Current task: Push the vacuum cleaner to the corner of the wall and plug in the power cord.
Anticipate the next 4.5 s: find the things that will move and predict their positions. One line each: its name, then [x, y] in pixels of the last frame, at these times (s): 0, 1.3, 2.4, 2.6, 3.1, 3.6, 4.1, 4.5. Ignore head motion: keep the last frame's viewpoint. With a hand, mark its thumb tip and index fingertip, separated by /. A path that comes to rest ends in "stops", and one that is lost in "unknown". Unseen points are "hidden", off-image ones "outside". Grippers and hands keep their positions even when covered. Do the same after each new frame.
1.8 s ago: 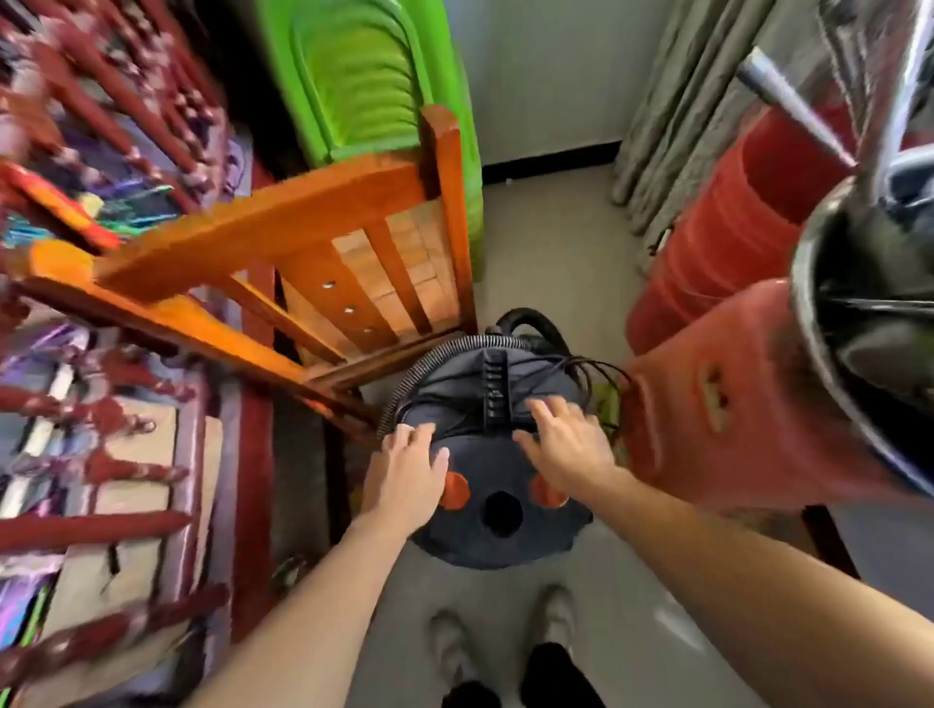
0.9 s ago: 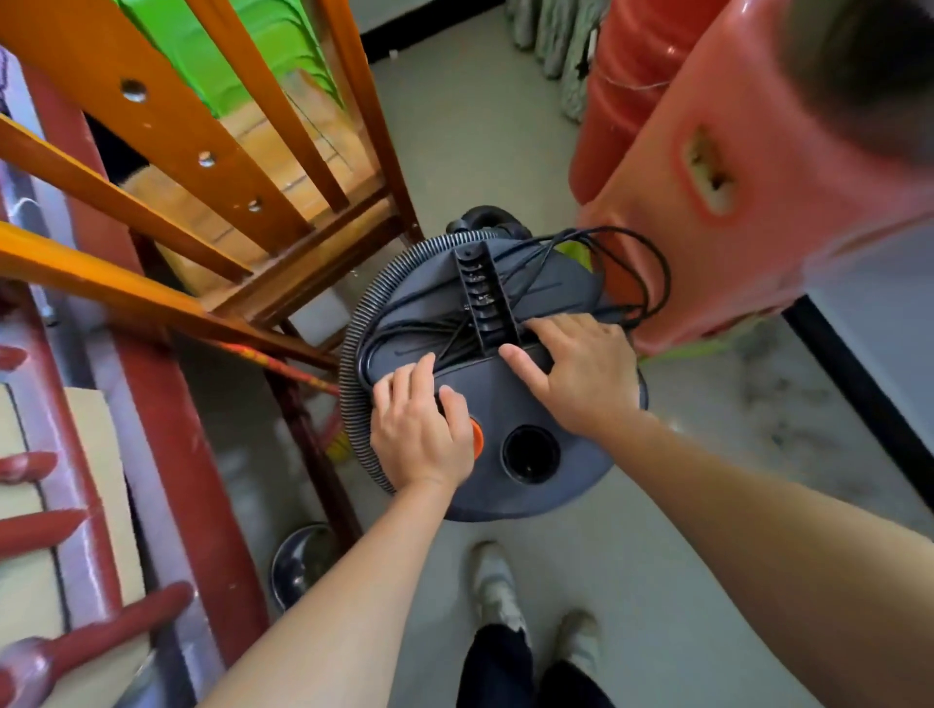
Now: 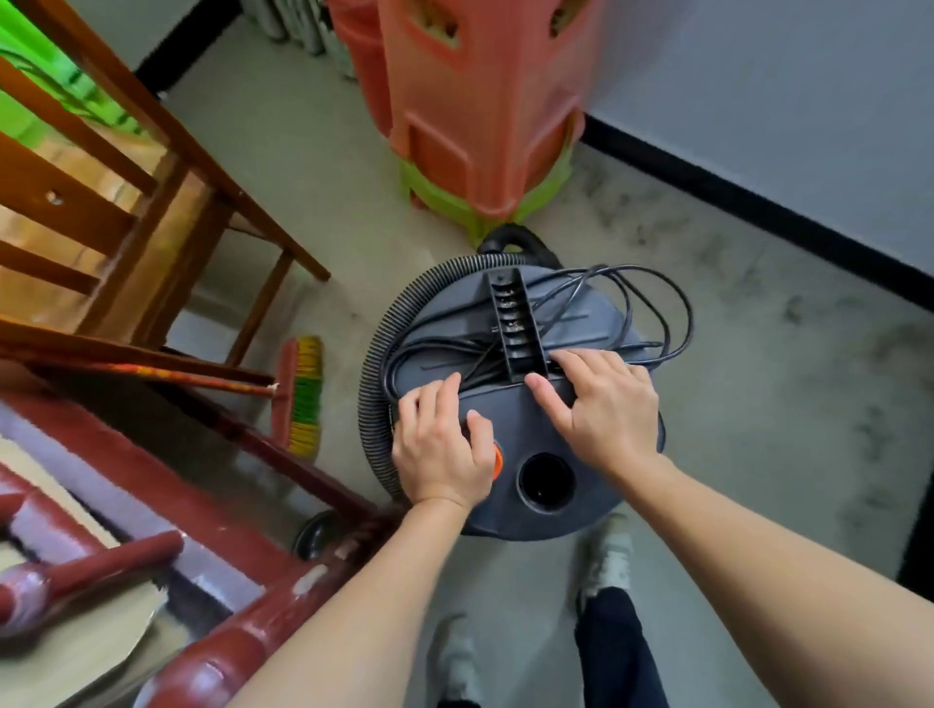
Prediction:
gray canister vacuum cleaner: [522, 394] outside outside stops
black power cord with plug: [547, 324] [547, 324] outside outside outside outside outside outside
left hand: [475, 411]/[458, 382] outside outside outside outside outside outside outside
right hand: [536, 375]/[557, 362] outside outside outside outside outside outside outside

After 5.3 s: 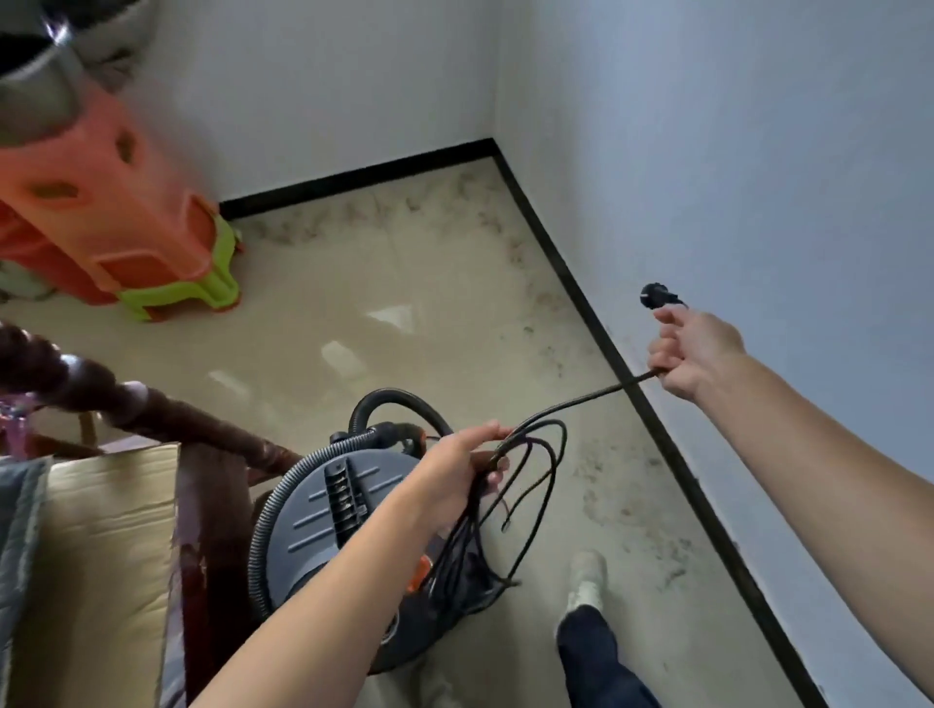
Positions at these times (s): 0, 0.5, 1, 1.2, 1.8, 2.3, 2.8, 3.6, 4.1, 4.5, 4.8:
black power cord with plug: [504, 467] [604, 302] [458, 237] [411, 225] [351, 210] [348, 123] [331, 58] [406, 75] [437, 134] [444, 142] [447, 131]
left hand: [504, 430]/[515, 443] [587, 275]/[593, 293] [374, 237]/[374, 232] [328, 262]/[318, 264] [251, 262]/[244, 284] [335, 162]/[328, 153] [348, 59]/[339, 63] [421, 72]/[422, 79] [451, 136]/[451, 141] [457, 143]/[459, 146] [460, 133]/[461, 137]
right hand: [664, 319]/[661, 318] [701, 180]/[702, 178] [644, 109]/[636, 118] [602, 46]/[593, 58] [436, 76]/[431, 87] [362, 9]/[351, 4] outside [522, 88]/[522, 94] [527, 143]/[527, 147] [534, 153]/[530, 152] [535, 147]/[530, 142]

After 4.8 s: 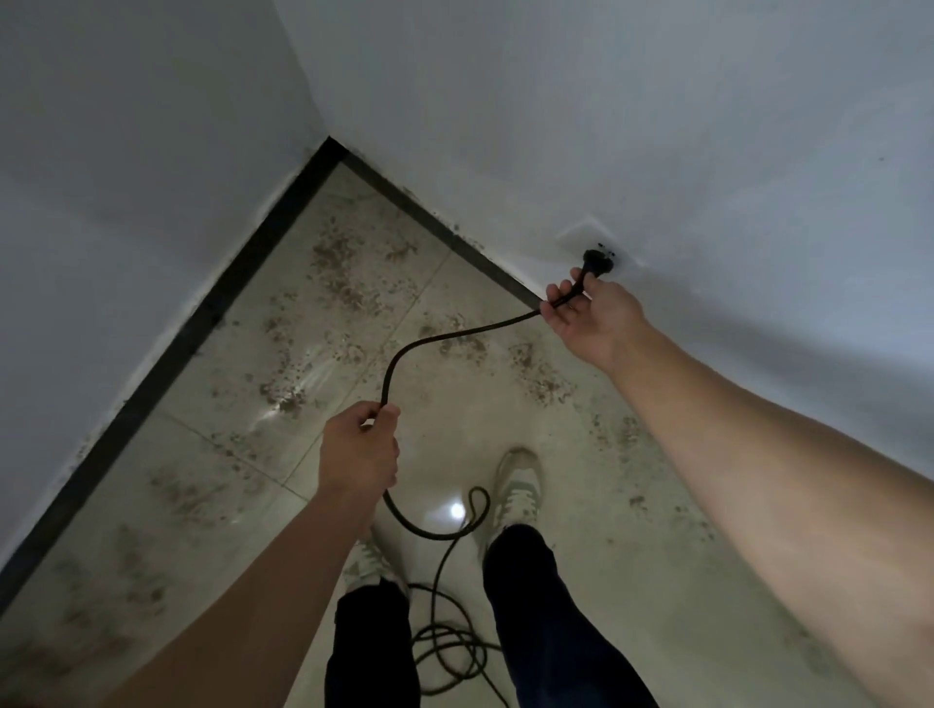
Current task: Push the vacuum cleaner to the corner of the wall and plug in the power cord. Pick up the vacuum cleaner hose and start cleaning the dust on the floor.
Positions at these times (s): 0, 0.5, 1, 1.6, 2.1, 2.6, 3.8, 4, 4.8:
black power cord with plug: [409, 528] [387, 545] [384, 556] [405, 542] [427, 701] outside outside stops
left hand: [389, 404]/[402, 414] [386, 412]/[400, 420] [375, 450]/[391, 460] [395, 684]/[389, 702] outside outside outside outside outside
right hand: [581, 278]/[565, 275] [582, 271]/[570, 267] [588, 265]/[579, 269] [515, 453]/[458, 388] outside outside outside outside outside

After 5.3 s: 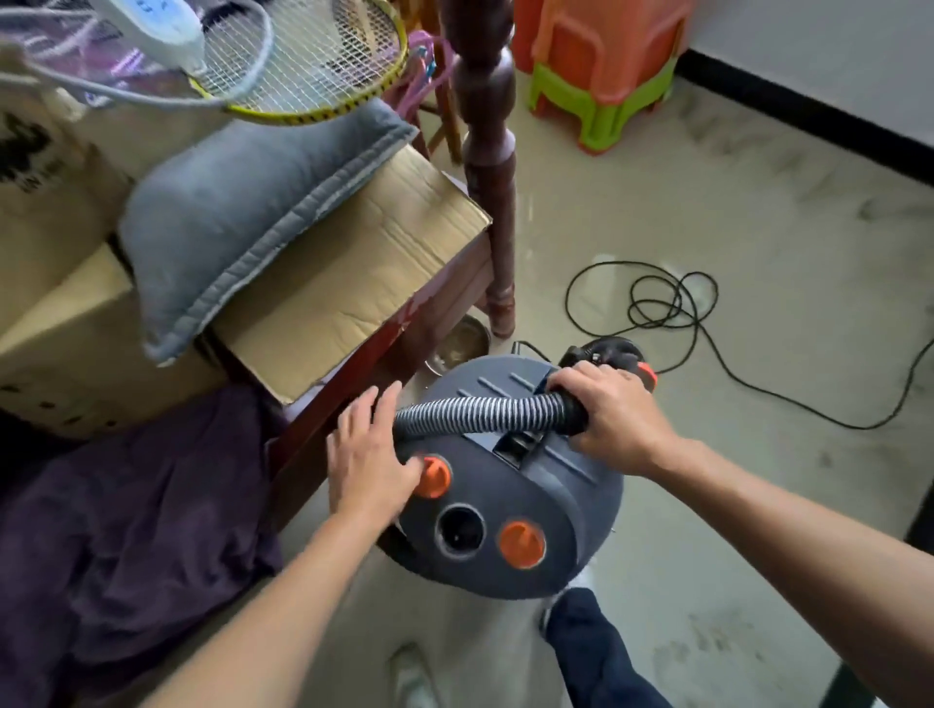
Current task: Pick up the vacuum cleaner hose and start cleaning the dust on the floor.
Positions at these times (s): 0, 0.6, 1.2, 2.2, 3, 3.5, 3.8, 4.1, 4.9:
ribbed vacuum hose with black and orange handle: [511, 413] outside outside outside [597, 688] outside outside outside outside
left hand: [418, 455]/[398, 391] outside [527, 553]/[501, 547] [484, 510]/[460, 508] [424, 476]/[430, 461] [522, 553]/[527, 541] [516, 541]/[522, 537] [512, 541]/[518, 544] outside
right hand: [566, 433]/[548, 394] [612, 530]/[561, 555] [700, 652]/[724, 658] [600, 606]/[624, 614] [569, 554]/[586, 563] [620, 637]/[645, 654] [641, 673]/[671, 693] [675, 688]/[702, 705] outside

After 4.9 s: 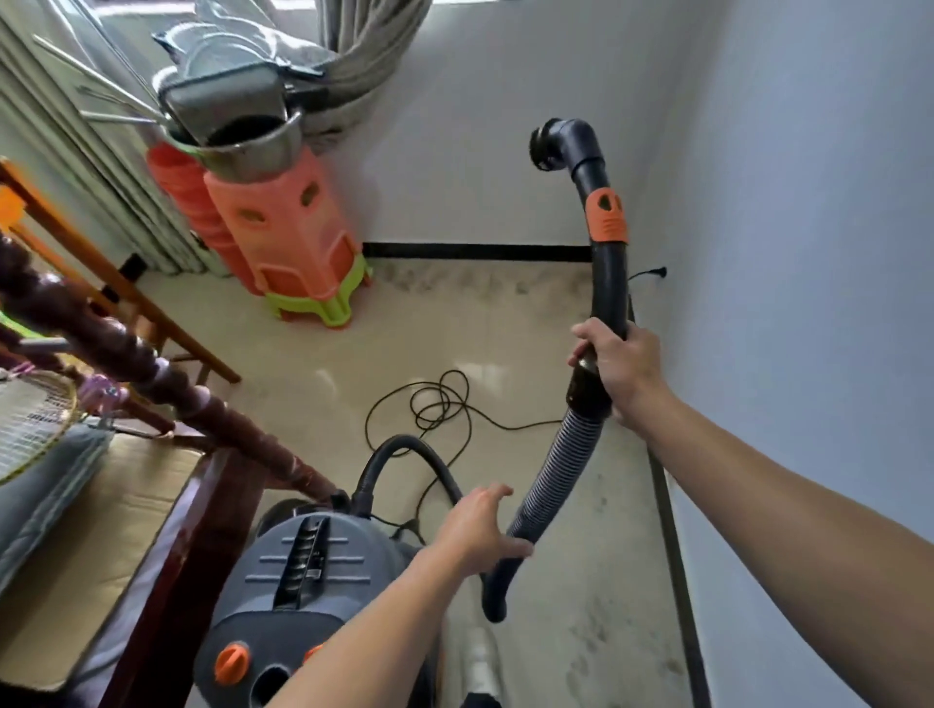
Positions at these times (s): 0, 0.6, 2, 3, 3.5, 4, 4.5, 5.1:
ribbed vacuum hose with black and orange handle: [566, 460] [529, 234] [439, 167] [415, 268] [428, 260] [440, 258] [431, 267] [447, 260]
left hand: [533, 547]/[512, 487] [491, 294]/[486, 289] [399, 210]/[396, 208] [406, 297]/[401, 295] [418, 308]/[412, 303] [415, 312]/[410, 307] [405, 317]/[399, 312] [410, 308]/[406, 303]
right hand: [575, 327]/[575, 342] [568, 147]/[573, 160] [423, 140]/[426, 143] [390, 251]/[393, 249] [400, 247]/[401, 243] [420, 242]/[422, 240] [410, 250]/[411, 248] [425, 247]/[424, 245]

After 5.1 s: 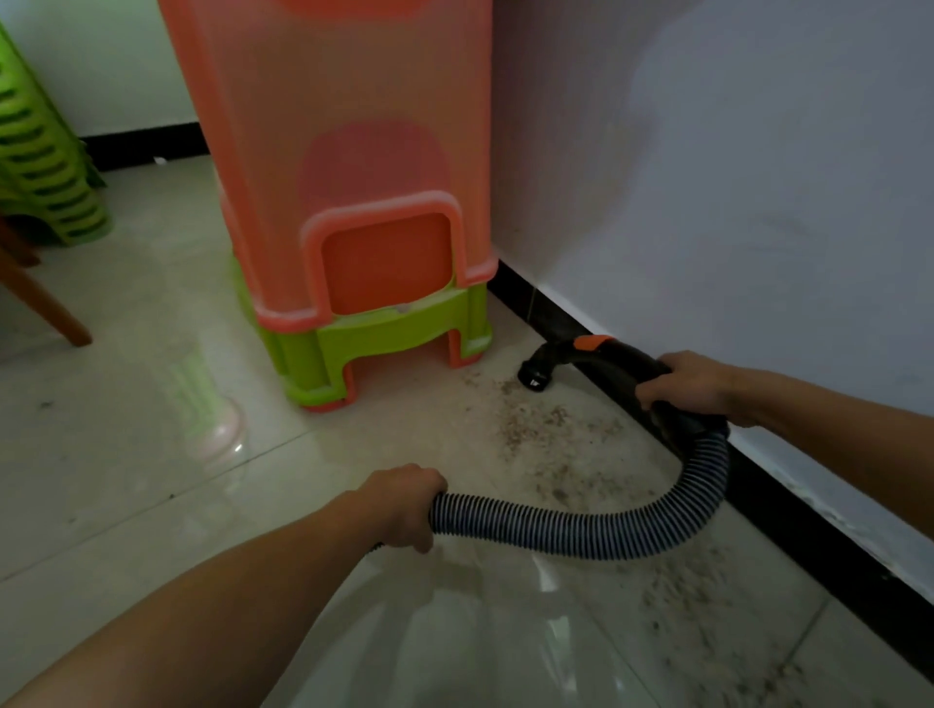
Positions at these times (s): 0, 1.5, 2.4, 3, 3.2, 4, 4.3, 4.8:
ribbed vacuum hose with black and orange handle: [679, 514] [561, 560] [638, 524] [632, 557] [617, 588] [689, 584] [698, 556] [706, 555]
left hand: [426, 540]/[438, 510] [307, 578]/[327, 543] [399, 561]/[415, 524] [365, 571]/[384, 536] [337, 590]/[356, 554] [365, 576]/[383, 541] [383, 572]/[399, 536] [404, 566]/[420, 531]
right hand: [639, 405]/[642, 393] [513, 440]/[525, 419] [608, 411]/[617, 392] [586, 440]/[592, 419] [558, 464]/[559, 441] [633, 459]/[630, 437] [651, 434]/[662, 413] [648, 423]/[663, 392]

